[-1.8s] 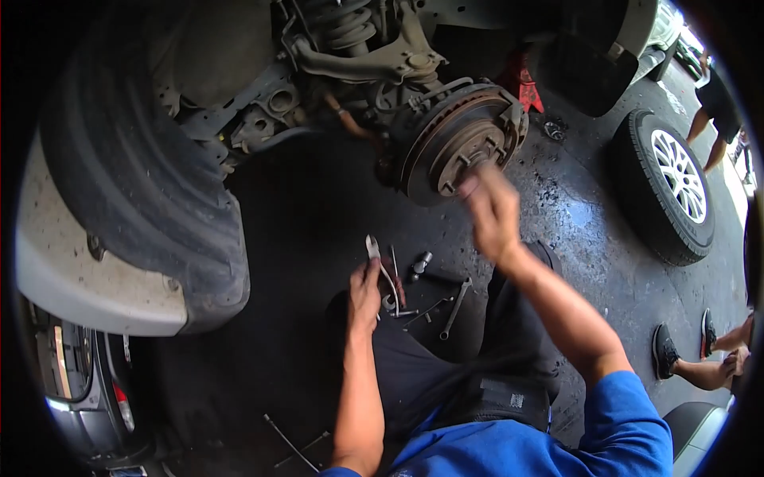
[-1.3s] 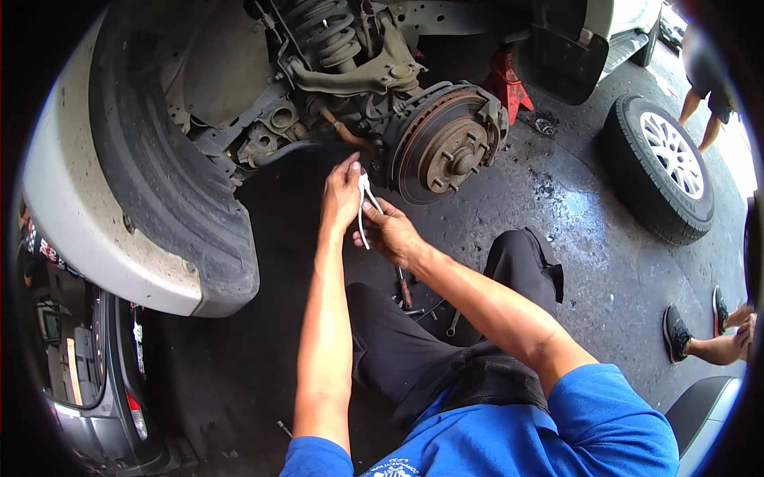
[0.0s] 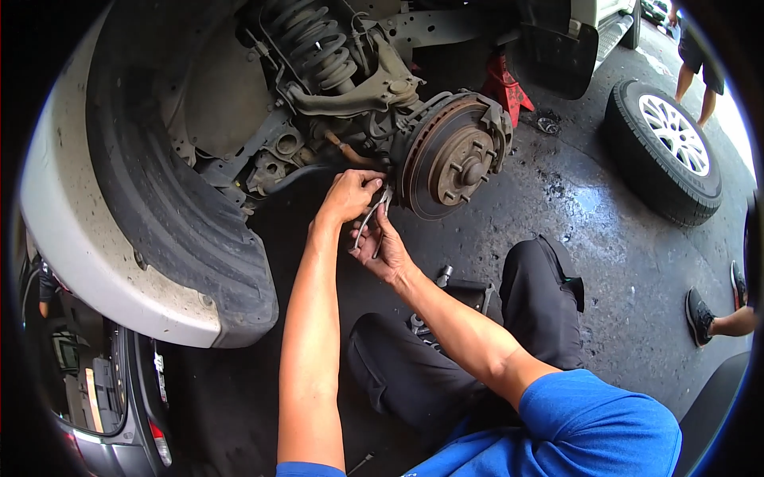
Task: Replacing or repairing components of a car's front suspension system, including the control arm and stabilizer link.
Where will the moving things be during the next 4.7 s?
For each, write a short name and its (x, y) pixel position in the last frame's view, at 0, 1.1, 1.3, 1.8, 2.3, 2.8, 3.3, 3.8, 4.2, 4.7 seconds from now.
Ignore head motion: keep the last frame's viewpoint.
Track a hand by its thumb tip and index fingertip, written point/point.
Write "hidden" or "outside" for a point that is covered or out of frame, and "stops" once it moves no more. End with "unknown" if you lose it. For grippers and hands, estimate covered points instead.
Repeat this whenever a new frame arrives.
silver cutting pliers: (375, 215) (384, 197) (370, 207) (378, 208) (383, 246) (453, 278) (443, 253) (367, 125) (373, 132) (370, 140)
left hand: (378, 179)/(380, 174) (379, 198)/(369, 200) (370, 214)/(369, 197) (360, 217)/(355, 208) (389, 187)/(390, 179) (393, 187)/(389, 176) (438, 255)/(438, 224) (377, 146)/(380, 144) (384, 148)/(391, 148) (379, 157)/(390, 146)
right hand: (384, 205)/(365, 213) (383, 192)/(363, 200) (390, 198)/(362, 203) (377, 198)/(357, 202) (380, 243)/(360, 257) (451, 282)/(452, 296) (437, 230)/(439, 247) (358, 96)/(379, 113) (364, 106)/(386, 112) (362, 112)/(384, 118)

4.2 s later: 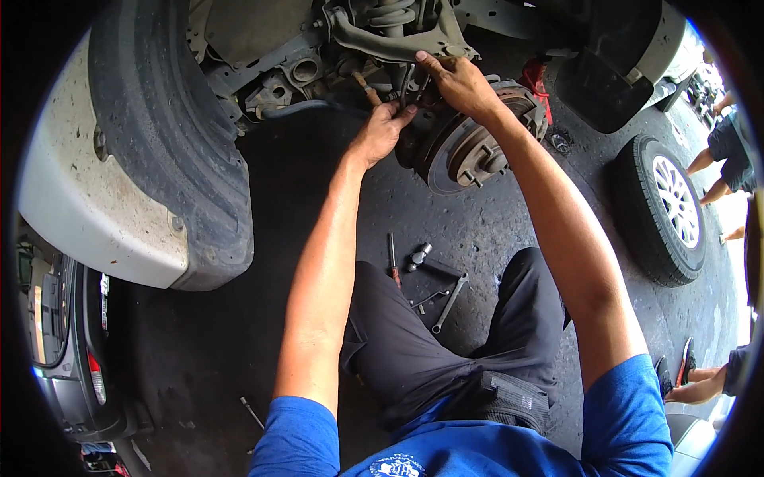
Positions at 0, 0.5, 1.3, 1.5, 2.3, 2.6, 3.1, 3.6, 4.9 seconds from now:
silver cutting pliers: (413, 86) (407, 92) hidden hidden (398, 113) (395, 115) (391, 116) (387, 118) (534, 223)
left hand: (420, 105)/(423, 108) (411, 113)/(422, 106) (422, 154)/(424, 141) (423, 157)/(405, 139) (409, 120)/(405, 121) (409, 125)/(406, 125) (393, 119)/(391, 124) (399, 121)/(396, 125) (513, 206)/(524, 193)
right hand: (419, 56)/(432, 72) (413, 61)/(428, 77) (371, 79)/(393, 62) (362, 71)/(379, 64) (369, 80)/(412, 61) (390, 85)/(430, 59) (360, 74)/(381, 76) (366, 85)/(397, 64) (545, 255)/(536, 220)

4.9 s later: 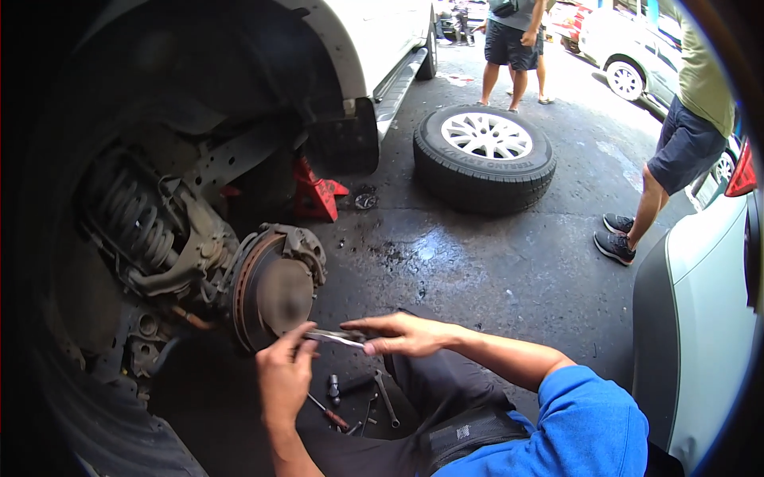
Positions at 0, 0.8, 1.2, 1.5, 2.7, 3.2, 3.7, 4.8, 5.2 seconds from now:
silver cutting pliers: (338, 337) (415, 307) (397, 297) (362, 261) (363, 423) stops
silver combination wrench: (387, 399) (387, 399) (387, 399) (387, 399) (387, 399) (387, 399) (374, 392) (184, 389) (191, 370)
left hand: (312, 342)/(312, 326) (369, 310)/(358, 286) (234, 255)/(219, 245) (239, 248)/(225, 240) (332, 433)/(330, 432) (334, 465)/(335, 465) (385, 400)/(385, 401) (190, 378)/(185, 366) (190, 358)/(192, 351)
right hand: (367, 350)/(346, 325) (402, 299)/(401, 306) (390, 286)/(388, 287) (354, 254)/(356, 261) unknown

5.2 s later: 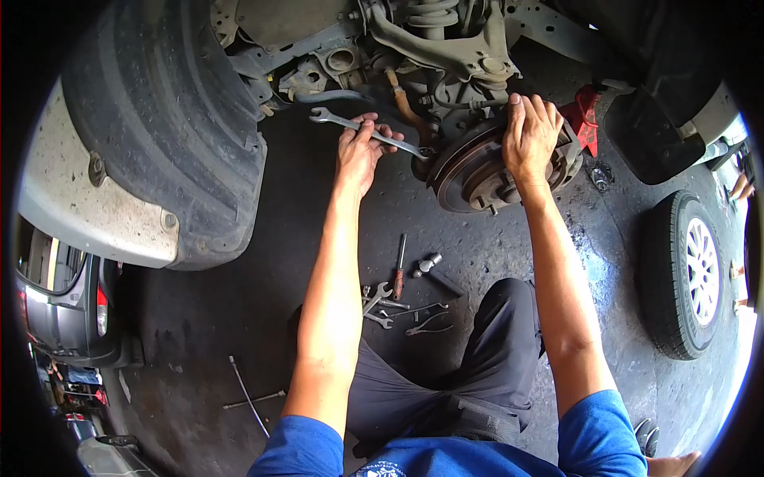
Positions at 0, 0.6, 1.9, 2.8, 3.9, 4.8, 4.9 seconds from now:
silver combination wrench: (370, 132) (372, 187) (474, 105) (569, 69) (568, 68) (567, 67) (585, 74)
brake rotor and hub assembly: (504, 161) (511, 160) (511, 160) (487, 162) (496, 169) (490, 164) (514, 168)
small metal nut: (431, 136) (429, 151) hidden hidden hidden hidden hidden
left hand: (370, 120)/(377, 116) (383, 170)/(382, 164) (412, 163)/(413, 150) (410, 154)/(405, 146) (414, 148)/(415, 145) (419, 157)/(418, 148) (415, 152)/(411, 145)

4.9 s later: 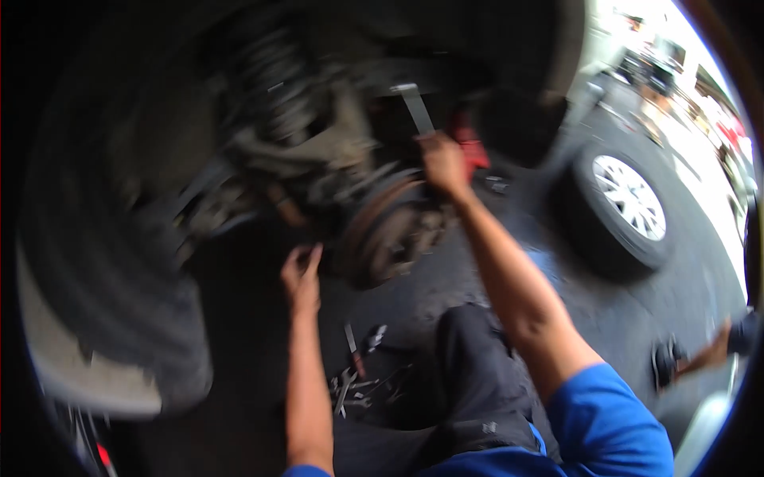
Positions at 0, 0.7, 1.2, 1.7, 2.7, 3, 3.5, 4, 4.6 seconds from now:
left hand: (306, 257)/(302, 252) (303, 234)/(316, 230) (299, 241)/(314, 228) (318, 260)/(316, 244) (320, 259)/(321, 253) (319, 255)/(315, 246) (315, 257)/(321, 249) (309, 257)/(307, 242) (315, 256)/(314, 246)
right hand: (415, 148)/(410, 142) (415, 134)/(418, 140) stops

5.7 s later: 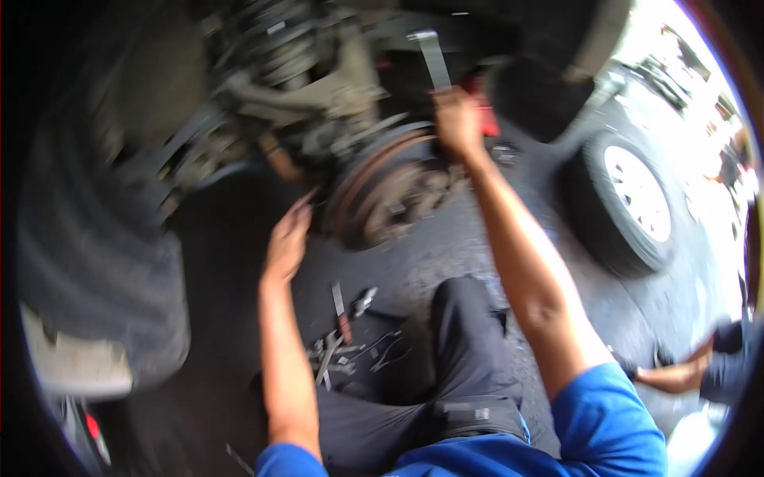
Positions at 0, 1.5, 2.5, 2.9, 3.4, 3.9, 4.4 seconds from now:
silver combination wrench: (437, 69) (400, 282) (388, 320) (382, 341) stops
rusty tie rod end: (282, 162) (282, 162) (282, 162) (282, 162) (271, 180) (272, 182) (263, 208)
brake rotor and hub assembly: (392, 185) (392, 185) (392, 185) (392, 185) (377, 193) stops
small metal nut: hidden hidden (449, 218) (509, 192) hidden hidden hidden
left hand: (303, 211)/(307, 199) (286, 203)/(283, 196) (333, 300)/(343, 304) (321, 198)/(351, 186) (301, 204)/(313, 189) (293, 215)/(304, 206) (247, 260)/(265, 240)
right hand: (434, 103)/(429, 94) (393, 296)/(392, 301) (457, 207)/(452, 215) (533, 171)/(535, 164) (397, 73)/(404, 81) (401, 77)/(405, 95) (406, 83)/(407, 98)

